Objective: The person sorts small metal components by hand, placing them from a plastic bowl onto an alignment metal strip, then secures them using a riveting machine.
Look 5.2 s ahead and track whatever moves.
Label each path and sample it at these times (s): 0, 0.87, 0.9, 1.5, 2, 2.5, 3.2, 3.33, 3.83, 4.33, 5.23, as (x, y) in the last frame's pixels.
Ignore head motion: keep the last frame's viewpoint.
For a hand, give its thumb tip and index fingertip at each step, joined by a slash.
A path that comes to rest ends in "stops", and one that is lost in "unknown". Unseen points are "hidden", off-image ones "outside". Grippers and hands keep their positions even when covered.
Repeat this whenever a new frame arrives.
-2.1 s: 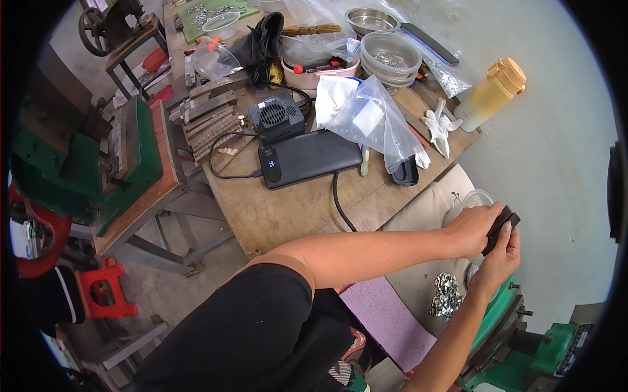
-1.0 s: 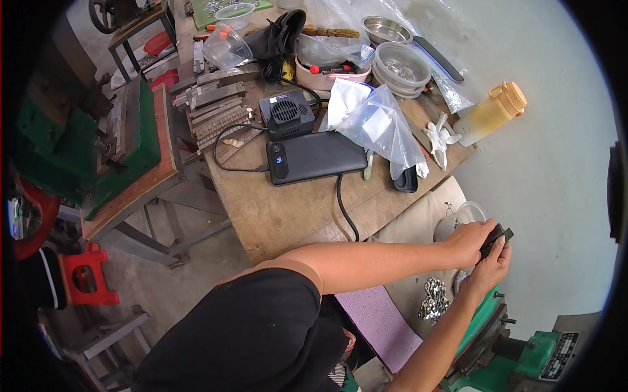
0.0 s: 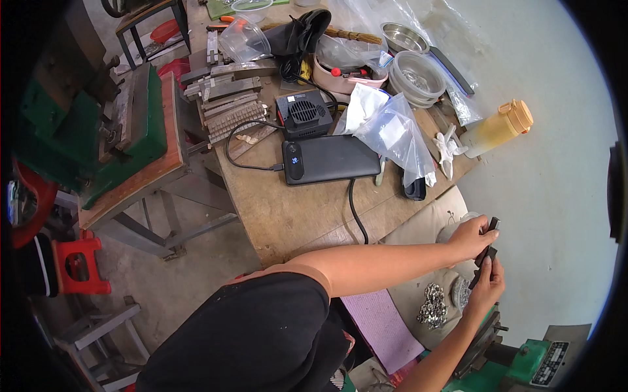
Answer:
slotted metal alignment strip: (487, 239) (489, 232) (489, 231) (482, 237) (476, 235) (478, 235) (472, 243) (475, 261) (409, 323) (392, 330) (425, 309)
plain dark metal strip: (483, 267) (487, 257) (487, 256) (485, 248) (485, 242) (485, 245) (440, 306) (429, 330) (406, 356) (400, 358) hidden
left hand: (493, 235)/(485, 235) (496, 229)/(485, 230) (495, 229)/(484, 230) (486, 227)/(477, 228) (479, 212)/(477, 217) (478, 201)/(476, 209) (483, 216)/(482, 234) (487, 236)/(480, 254) (389, 331)/(408, 313) (371, 330)/(385, 325) (413, 292)/(422, 289)
right hand: (487, 259)/(487, 252) (491, 248)/(486, 245) (490, 248)/(486, 245) (485, 246)/(486, 242) (481, 245)/(477, 241) (479, 248)/(480, 240) (436, 305)/(436, 291) (425, 324)/(429, 306) (389, 352)/(404, 336) (397, 366)/(399, 366) (410, 322)/(422, 317)

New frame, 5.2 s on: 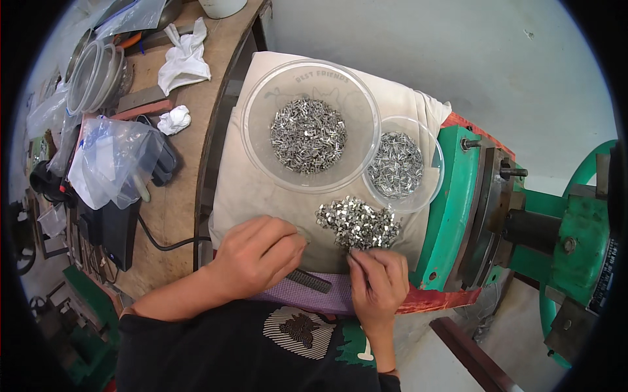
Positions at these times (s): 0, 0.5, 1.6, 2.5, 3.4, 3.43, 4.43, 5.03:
left hand: (295, 247)/(296, 242) (290, 259)/(292, 249) (297, 242)/(306, 227) (282, 250)/(289, 240) (280, 255)/(290, 245) (280, 256)/(291, 245) (291, 257)/(298, 246) (288, 257)/(290, 248)
right hand: (349, 261)/(355, 250) (341, 251)/(336, 235) (346, 267)/(348, 261) (338, 261)/(339, 253) (338, 267)/(337, 261) (335, 267)/(334, 260) (345, 265)/(344, 256) (342, 268)/(342, 260)

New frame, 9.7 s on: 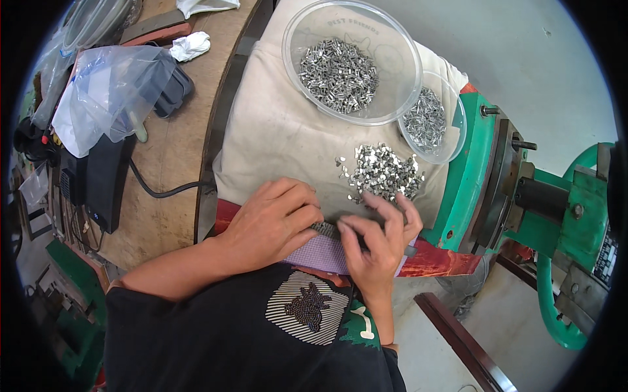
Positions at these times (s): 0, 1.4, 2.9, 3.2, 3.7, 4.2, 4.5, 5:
left hand: (307, 236)/(312, 221) (313, 242)/(323, 226) (325, 188)/(329, 176) (328, 184)/(328, 175) (305, 203)/(308, 190) (321, 199)/(319, 188) (320, 196)/(316, 187) (313, 199)/(314, 190)
right hand: (342, 226)/(346, 221) (349, 225)/(354, 220) (351, 224)/(357, 220) (340, 239)/(346, 234) (354, 204)/(360, 199) (357, 235)/(364, 233) (347, 244)/(352, 238) (362, 225)/(366, 218)

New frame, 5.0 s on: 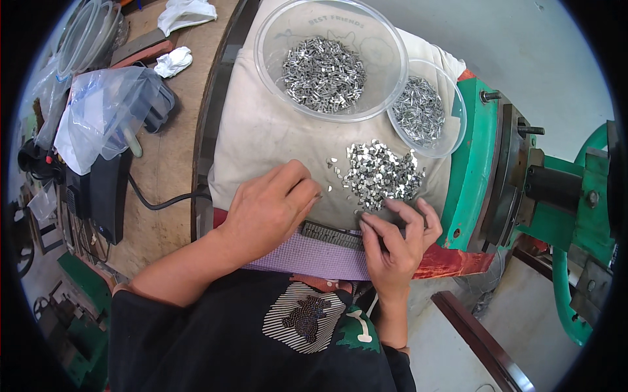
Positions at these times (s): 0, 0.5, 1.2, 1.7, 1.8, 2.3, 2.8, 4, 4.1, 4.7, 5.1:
left hand: (309, 203)/(309, 194) (321, 244)/(324, 233) (316, 251)/(326, 232) (304, 254)/(309, 238) (304, 252)/(307, 240) (304, 252)/(311, 242) (306, 254)/(315, 241) (312, 258)/(313, 243) (312, 258)/(313, 243) (298, 206)/(308, 195) (314, 199)/(322, 187)
right hand: (363, 227)/(366, 220) (358, 220)/(362, 216) (345, 250)/(351, 245) (352, 242)/(356, 235) (351, 241)/(354, 232) (350, 220)/(354, 213) (357, 239)/(362, 234) (362, 227)/(367, 222) (362, 232)/(368, 227) (346, 255)/(351, 249) (357, 221)/(360, 213)

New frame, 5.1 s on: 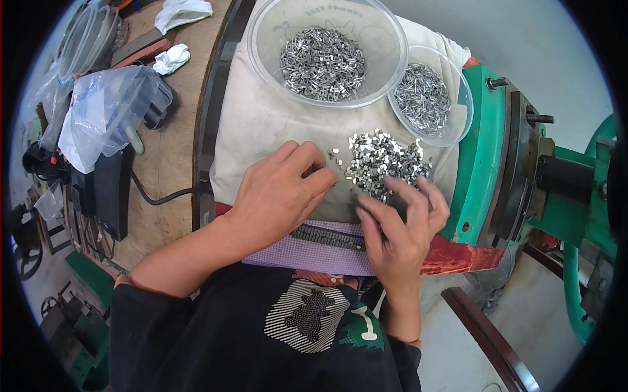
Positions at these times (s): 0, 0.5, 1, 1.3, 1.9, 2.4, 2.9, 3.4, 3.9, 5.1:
slotted metal alignment strip: (328, 237) (328, 237) (340, 239) (341, 239) (348, 242) (349, 241) (340, 239) (342, 239) (342, 239) (335, 239)
left hand: (316, 192)/(324, 180) (311, 197)/(316, 188) (315, 247)/(319, 238) (319, 246)/(321, 236) (328, 250)/(332, 236) (332, 249)/(333, 236) (321, 249)/(323, 233) (320, 248)/(322, 236) (320, 247)/(323, 236) (301, 249)/(305, 233)
right hand: (362, 214)/(364, 206) (358, 205)/(363, 199) (353, 262)/(358, 257) (354, 253)/(359, 249) (364, 253)/(372, 246) (360, 251)/(366, 247) (349, 252)/(352, 247) (372, 213)/(378, 209) stops

